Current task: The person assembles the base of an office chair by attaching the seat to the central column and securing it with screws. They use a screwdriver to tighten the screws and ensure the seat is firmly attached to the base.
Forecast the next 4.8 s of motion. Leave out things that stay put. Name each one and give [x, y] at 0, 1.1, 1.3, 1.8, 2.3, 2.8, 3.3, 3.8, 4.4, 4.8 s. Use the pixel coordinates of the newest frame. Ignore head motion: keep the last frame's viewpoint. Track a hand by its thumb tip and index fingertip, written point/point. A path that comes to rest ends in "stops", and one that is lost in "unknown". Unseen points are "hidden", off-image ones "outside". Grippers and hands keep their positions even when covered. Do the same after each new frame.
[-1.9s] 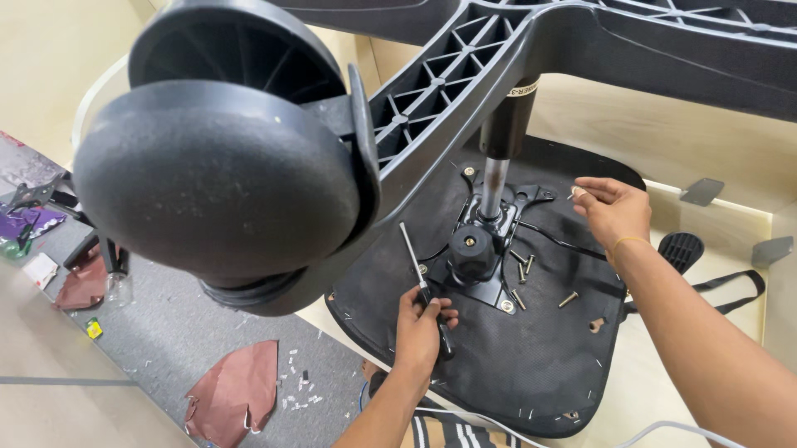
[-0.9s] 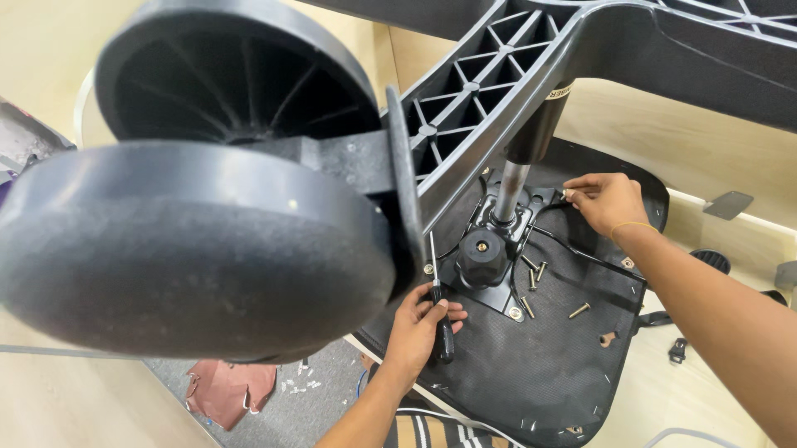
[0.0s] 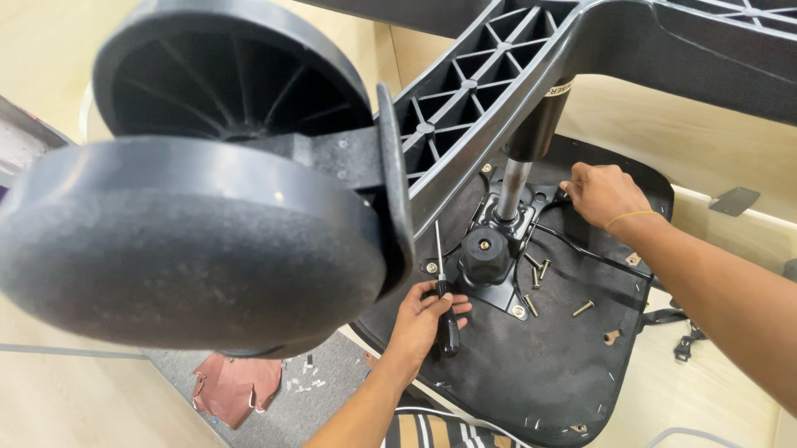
black-handled screwdriver: [443, 294] [561, 303] [584, 264] [633, 167] [625, 140] [624, 118] [629, 112] [613, 118] stops
silver screw with washer: [563, 194] [589, 194] stops
left hand: [447, 293]/[445, 285] [561, 293]/[552, 275] [591, 230]/[588, 232] [614, 196]/[622, 152] [640, 130]/[625, 100] [636, 123]/[631, 99] [641, 121]/[636, 95] [647, 122]/[620, 94] [624, 125]/[603, 113] [626, 121]/[610, 108]
right hand: [562, 184]/[578, 188] [640, 227]/[644, 204] [595, 255]/[583, 214] [610, 201]/[612, 181] [616, 166]/[617, 153] [609, 150]/[613, 142] [618, 145]/[622, 140] [606, 150]/[613, 135] [613, 133]/[618, 106] [617, 129]/[618, 108]

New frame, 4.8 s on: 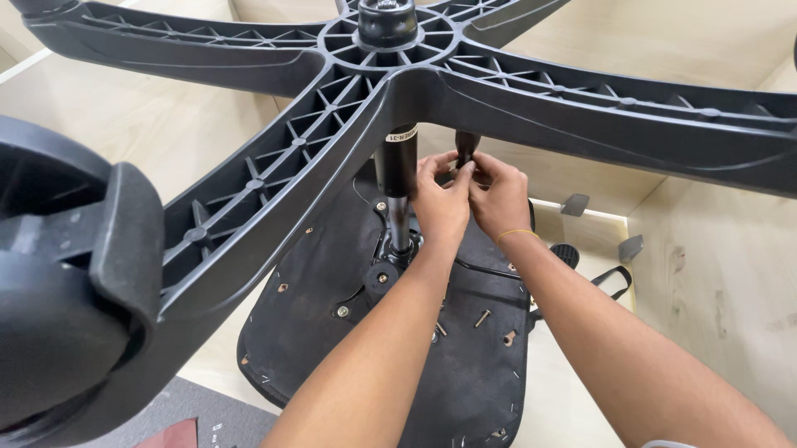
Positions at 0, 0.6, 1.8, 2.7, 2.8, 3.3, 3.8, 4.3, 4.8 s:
right hand: [467, 170]/[465, 154] [469, 167]/[459, 149] [455, 158]/[470, 144] [471, 156]/[473, 146] [472, 156]/[473, 147] [462, 161]/[472, 148] [460, 165]/[471, 156] [463, 160]/[475, 150] [459, 159]/[478, 154]

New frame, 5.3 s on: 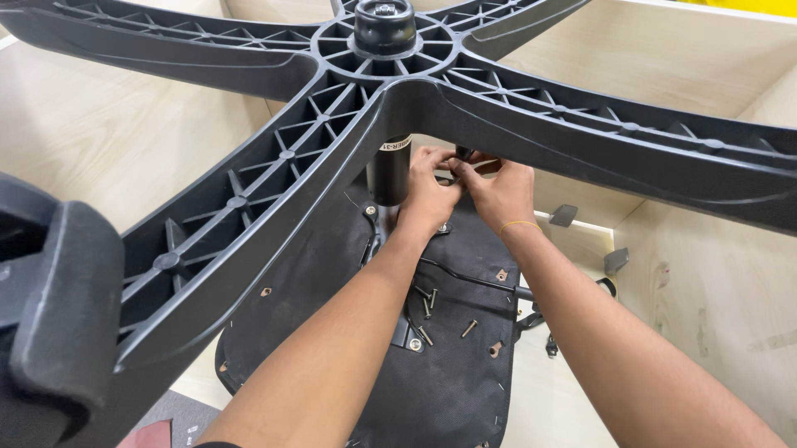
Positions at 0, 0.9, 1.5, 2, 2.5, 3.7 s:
left hand: [464, 175]/[457, 156] [459, 167]/[452, 139] [458, 176]/[458, 154] [453, 171]/[455, 147] [451, 173]/[451, 141] [462, 174]/[458, 157]
right hand: [454, 165]/[469, 161] [464, 155]/[468, 145] [449, 161]/[477, 164] [451, 157]/[462, 148] [457, 160]/[464, 154] [461, 149]/[471, 139]

